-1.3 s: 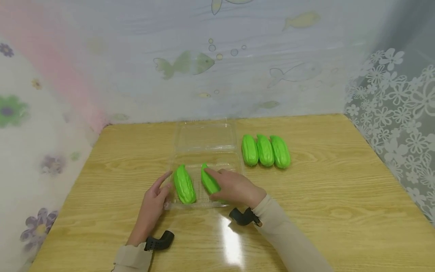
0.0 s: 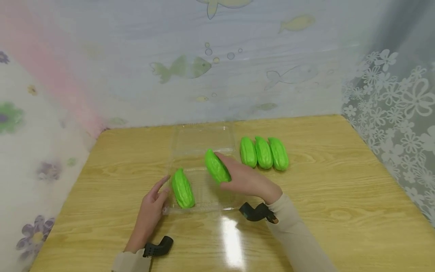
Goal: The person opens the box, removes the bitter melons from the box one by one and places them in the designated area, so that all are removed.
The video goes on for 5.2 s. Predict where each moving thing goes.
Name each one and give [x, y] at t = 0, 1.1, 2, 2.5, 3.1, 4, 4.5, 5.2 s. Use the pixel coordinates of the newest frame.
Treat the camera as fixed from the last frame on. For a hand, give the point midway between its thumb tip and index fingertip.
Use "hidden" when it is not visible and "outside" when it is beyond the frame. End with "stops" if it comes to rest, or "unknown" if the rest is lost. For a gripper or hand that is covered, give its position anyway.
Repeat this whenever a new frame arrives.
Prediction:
green bitter melon: [217, 168] [231, 161] [253, 150] [270, 146] [287, 142] [292, 147] [290, 151] [290, 151]
right hand: [217, 168] [228, 157] [251, 146] [268, 140] [288, 136] [293, 142] [291, 145] [294, 142]

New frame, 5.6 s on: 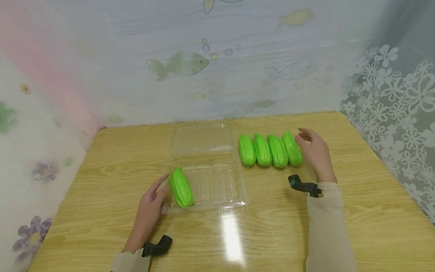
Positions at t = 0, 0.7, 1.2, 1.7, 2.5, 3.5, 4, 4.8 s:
green bitter melon: [181, 187] [181, 187] [181, 187] [181, 187] [181, 187] [180, 186] [182, 184] [187, 174]
right hand: [295, 131] [258, 133] [230, 143] [209, 157] [190, 177] [179, 190] [178, 191] [186, 182]

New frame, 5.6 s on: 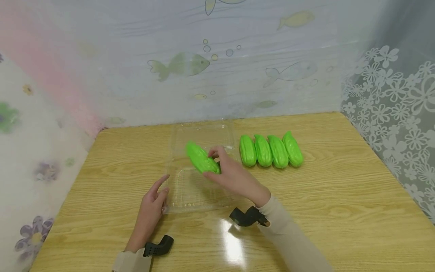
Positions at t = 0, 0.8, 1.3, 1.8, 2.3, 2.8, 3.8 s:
green bitter melon: [203, 159] [232, 139] [260, 127] [282, 125] [293, 129] [301, 133] [305, 143]
right hand: [204, 164] [230, 138] [259, 125] [281, 122] [293, 124] [302, 128] [305, 138]

